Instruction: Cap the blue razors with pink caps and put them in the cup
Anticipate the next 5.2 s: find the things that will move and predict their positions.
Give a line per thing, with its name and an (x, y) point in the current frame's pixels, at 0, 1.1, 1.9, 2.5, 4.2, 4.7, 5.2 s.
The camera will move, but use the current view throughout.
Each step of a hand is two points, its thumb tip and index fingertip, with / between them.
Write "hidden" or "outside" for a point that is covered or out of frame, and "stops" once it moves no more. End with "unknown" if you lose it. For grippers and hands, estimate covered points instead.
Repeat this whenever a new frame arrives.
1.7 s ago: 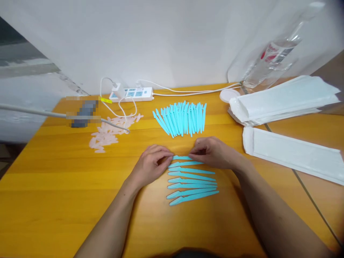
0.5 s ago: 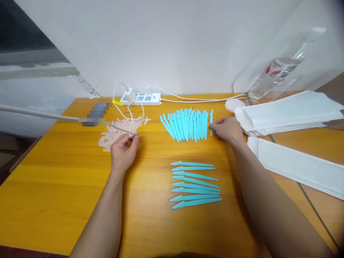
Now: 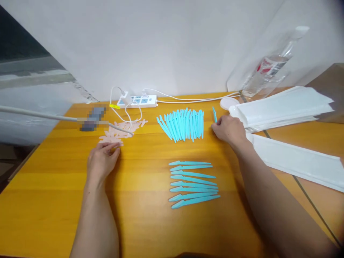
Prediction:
white paper sleeve: (297, 161) (297, 161) (297, 161) (297, 161) hidden (267, 157) (253, 158)
blue razor: (215, 117) (188, 151) (188, 156) (189, 158) (189, 158) (189, 158) (200, 159)
pink cap: (118, 145) (167, 153) (176, 156) (176, 158) (176, 158) (176, 158) hidden
left hand: (117, 149)/(117, 145) (165, 154)/(167, 154) (175, 167)/(178, 157) (177, 187)/(181, 155) (167, 158)/(167, 144) (167, 159)/(169, 148) (193, 158)/(194, 161)
right hand: (217, 125)/(218, 127) (197, 150)/(196, 156) (196, 166)/(191, 158) (198, 183)/(188, 151) unknown

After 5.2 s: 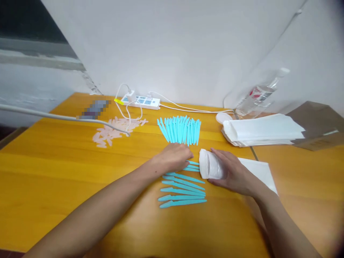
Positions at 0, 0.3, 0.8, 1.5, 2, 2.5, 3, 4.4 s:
blue razor: (192, 166) (192, 166) (192, 167) (191, 167) (207, 158) hidden hidden hidden
blue razor: (191, 170) (191, 170) (191, 170) (191, 170) (191, 170) (184, 151) hidden hidden
blue razor: (184, 183) (184, 183) (184, 183) (184, 183) (184, 183) (184, 183) (184, 183) (190, 177)
blue razor: (192, 163) (193, 155) (208, 155) hidden hidden hidden hidden hidden
left hand: (186, 161)/(187, 165) (186, 153)/(186, 158) (210, 156)/(206, 154) (191, 163)/(191, 165) (203, 150)/(205, 144) (188, 155)/(189, 152) (203, 156)/(202, 151) (184, 174)/(186, 176)
right hand: (213, 177)/(211, 149) (212, 171)/(214, 144) (212, 168)/(219, 141) (214, 171)/(217, 146) (214, 169)/(222, 141) (215, 169)/(223, 141) (216, 169)/(225, 140) (213, 172)/(219, 143)

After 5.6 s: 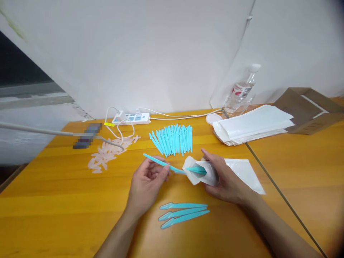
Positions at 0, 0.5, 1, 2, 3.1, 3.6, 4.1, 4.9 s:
white paper sleeve: (227, 171) (223, 171) (225, 172) (226, 174) (223, 173) (226, 173) (242, 150) (265, 117)
blue razor: (183, 206) (183, 206) (165, 174) hidden hidden hidden hidden hidden
blue razor: (182, 212) (182, 212) (182, 212) (192, 207) hidden hidden hidden hidden
blue razor: (184, 219) (184, 219) (184, 219) (184, 219) (194, 215) (185, 173) hidden hidden
left hand: (171, 169)/(169, 163) (179, 181)/(182, 180) (168, 178)/(169, 174) (185, 208)/(187, 209) (187, 220)/(190, 221) (184, 170)/(183, 169) (234, 192)/(184, 130) (185, 184)/(178, 155)
right hand: (207, 182)/(203, 152) (204, 183)/(200, 153) (207, 184)/(197, 154) (207, 186)/(196, 156) (204, 186)/(194, 156) (204, 184)/(199, 153) unknown

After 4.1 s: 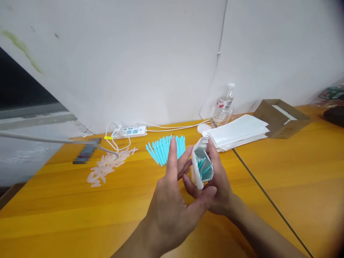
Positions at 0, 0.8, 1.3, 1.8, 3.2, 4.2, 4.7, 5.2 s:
white paper sleeve: (226, 156) (243, 126) (243, 132) stops
blue razor: hidden (150, 154) (150, 154) (148, 151) (172, 178) (174, 182) stops
blue razor: hidden hidden hidden hidden (152, 152) (149, 148) (147, 157) (172, 170)
pink cap: hidden hidden hidden (98, 183) (157, 178) (163, 185) stops
pink cap: hidden hidden hidden hidden (97, 188) (96, 190) (122, 178) (157, 172)
left hand: (210, 189)/(171, 142) (177, 189)/(170, 163) (139, 179)/(141, 177) (96, 189)/(98, 184) (156, 178)/(158, 180) (96, 196)/(98, 193) (122, 181)/(124, 181) (155, 174)/(156, 172)

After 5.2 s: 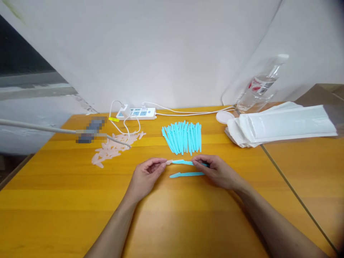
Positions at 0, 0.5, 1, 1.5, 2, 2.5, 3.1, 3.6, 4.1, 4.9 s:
blue razor: (187, 163) (184, 170) (188, 178) stops
blue razor: hidden hidden (182, 141) (180, 129) (193, 159) (191, 161) (189, 162) (185, 167) (187, 180) (187, 180)
pink cap: (168, 163) (176, 170) (174, 179) stops
pink cap: hidden hidden hidden (104, 165) (158, 160) (162, 163) (169, 164) (177, 168) (173, 181) (173, 181)
left hand: (166, 165)/(166, 162) (174, 173)/(178, 171) (120, 159)/(121, 156) (102, 167)/(104, 166) (158, 162)/(160, 161) (161, 161)/(162, 157) (166, 164)/(169, 166) (174, 169)/(177, 168) (177, 181)/(179, 166) (116, 159)/(120, 157)
right hand: (194, 162)/(196, 171) (190, 169)/(188, 171) (180, 143)/(184, 144) (187, 137)/(186, 141) (201, 159)/(203, 166) (196, 160)/(207, 170) (196, 160)/(204, 171) (193, 165)/(194, 168) (180, 141)/(185, 145) unknown

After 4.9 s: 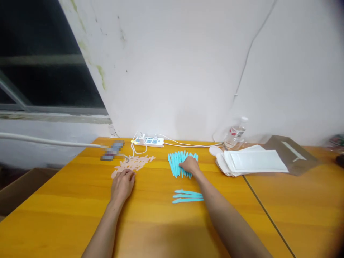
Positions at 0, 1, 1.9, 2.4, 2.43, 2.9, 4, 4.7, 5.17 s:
blue razor: hidden (186, 181) (186, 190) (190, 192) stops
blue razor: hidden hidden hidden (182, 167) (181, 166) (190, 173) (186, 182) (186, 188) (192, 193)
pink cap: hidden (173, 179) (181, 191) stops
pink cap: hidden hidden hidden (147, 162) (147, 162) (161, 164) (176, 181) (181, 187) (180, 190)
left hand: (135, 175)/(136, 174) (174, 179)/(173, 178) (179, 189)/(183, 189) (147, 166)/(149, 164) (148, 165)/(149, 163) (161, 165)/(162, 166) (174, 181)/(174, 180) (179, 187)/(182, 187) (167, 174)/(168, 174)

